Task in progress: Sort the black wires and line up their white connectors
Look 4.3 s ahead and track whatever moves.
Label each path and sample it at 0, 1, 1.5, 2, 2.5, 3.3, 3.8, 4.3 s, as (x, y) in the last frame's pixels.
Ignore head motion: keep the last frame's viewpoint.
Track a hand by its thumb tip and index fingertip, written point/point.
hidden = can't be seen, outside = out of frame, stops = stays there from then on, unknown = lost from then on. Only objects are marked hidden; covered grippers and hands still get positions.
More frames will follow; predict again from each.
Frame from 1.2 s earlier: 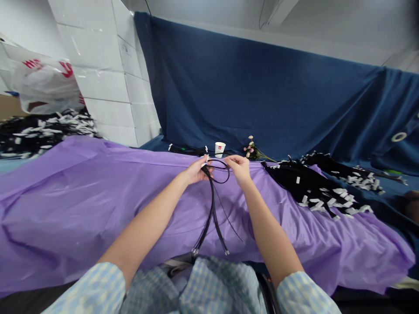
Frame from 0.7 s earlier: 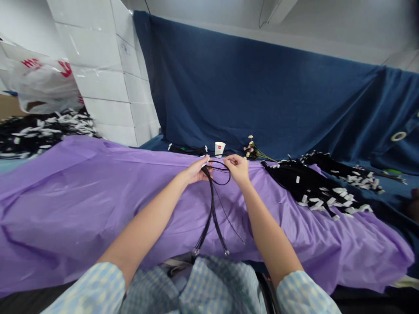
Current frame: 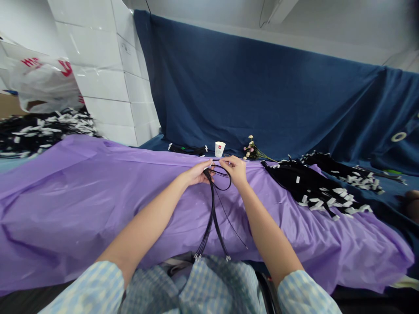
right hand: (220, 160)/(218, 162) (222, 160)/(223, 158) (212, 171)/(214, 174) (208, 171)/(212, 174) (213, 170)/(215, 174) (231, 152)/(230, 152) unknown

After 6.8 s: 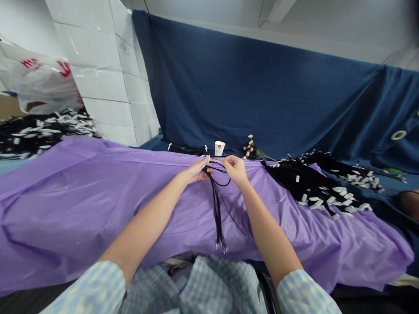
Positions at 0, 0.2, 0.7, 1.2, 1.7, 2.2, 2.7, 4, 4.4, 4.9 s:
left hand: (210, 155)/(214, 164) (211, 155)/(214, 164) (212, 156)/(216, 165) (214, 159)/(217, 167) (213, 159)/(217, 168) (214, 159)/(217, 168) (208, 152)/(212, 161) (211, 154)/(215, 161) (213, 156)/(217, 162) (200, 150)/(209, 164)
right hand: (221, 157)/(223, 163) (221, 157)/(223, 163) (219, 159)/(221, 164) (216, 161)/(218, 165) (216, 162)/(217, 165) (216, 161)/(218, 165) (232, 151)/(234, 150) (212, 165)/(211, 168) (210, 168)/(208, 171) (199, 176)/(200, 178)

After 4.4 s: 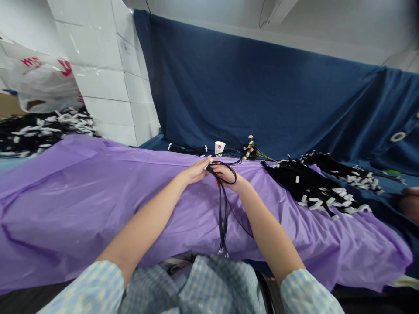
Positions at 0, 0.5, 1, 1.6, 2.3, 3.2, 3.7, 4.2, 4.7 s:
black wire bundle with white connectors: (219, 181) (207, 181) (177, 207) (183, 214) (189, 219) (190, 214) (191, 214) (192, 212) (203, 212)
left hand: (213, 156)/(218, 162) (201, 150)/(209, 164) (177, 181)/(177, 193) (175, 184)/(177, 208) (178, 190)/(181, 216) (183, 189)/(186, 209) (178, 189)/(183, 209) (179, 182)/(184, 199) (193, 179)/(201, 191)
right hand: (210, 168)/(208, 170) (200, 176)/(200, 178) (174, 208)/(181, 209) (182, 217)/(188, 217) (190, 207)/(194, 211) (202, 207)/(197, 204) (200, 205)/(196, 204) (223, 204)/(219, 213) (280, 192)/(267, 192)

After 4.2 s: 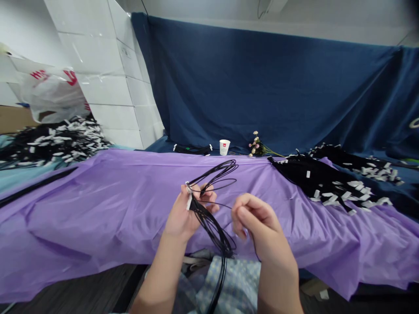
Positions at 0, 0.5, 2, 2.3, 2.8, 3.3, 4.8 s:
black wire bundle with white connectors: (206, 215) (217, 214) (220, 222) (220, 225) (220, 226) (218, 221) (220, 216)
left hand: (190, 185)/(196, 201) (203, 180)/(212, 192) (220, 192)/(228, 202) (223, 196)/(232, 205) (222, 196)/(235, 207) (213, 190)/(222, 199) (201, 187)/(213, 196)
right hand: (237, 205)/(233, 214) (298, 190)/(282, 190) (239, 202)/(236, 204) (238, 203)/(235, 202) (239, 204)/(236, 204) (243, 204)/(244, 197) (217, 218)/(213, 215)

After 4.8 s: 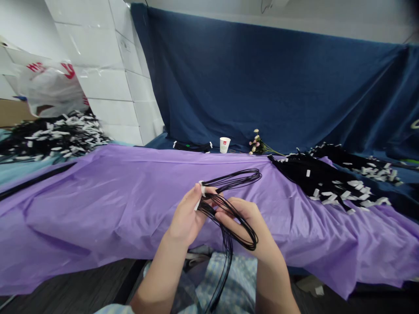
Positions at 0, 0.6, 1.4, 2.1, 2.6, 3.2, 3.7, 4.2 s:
left hand: (201, 184)/(213, 194) (207, 186)/(217, 196) (209, 183)/(216, 192) (212, 184)/(221, 196) (217, 188)/(224, 199) stops
right hand: (216, 215)/(212, 212) (224, 206)/(226, 214) (276, 194)/(273, 181) (255, 207)/(254, 206) (247, 205)/(246, 212) (246, 210)/(249, 224) stops

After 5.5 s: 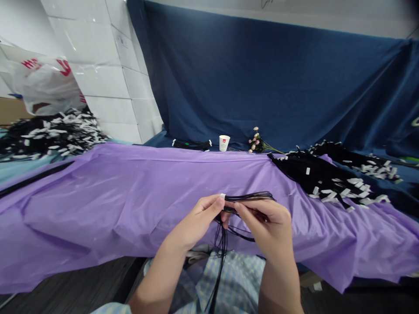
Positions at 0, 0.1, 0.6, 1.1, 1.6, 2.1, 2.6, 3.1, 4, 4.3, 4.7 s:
black wire bundle with white connectors: (225, 222) (225, 221) (226, 215) (224, 206) (220, 200) (211, 196) (216, 219) (219, 225) (221, 206) (224, 205) (228, 211)
left hand: (226, 198)/(234, 213) (224, 195)/(232, 208) (211, 184)/(223, 197) (204, 180)/(214, 192) (189, 183)/(201, 197) (180, 172)/(194, 189) (190, 186)/(203, 206) (191, 190)/(204, 214) (200, 179)/(211, 189) (207, 179)/(215, 191) (214, 184)/(222, 198)
right hand: (237, 205)/(231, 204) (239, 205)/(235, 204) (239, 202)/(244, 215) (224, 205)/(226, 215) (221, 205)/(222, 220) (217, 220)/(222, 237) (215, 219)/(207, 216) (211, 221)/(200, 212) (260, 214)/(257, 220) (262, 206)/(258, 201) (314, 221)/(305, 216)

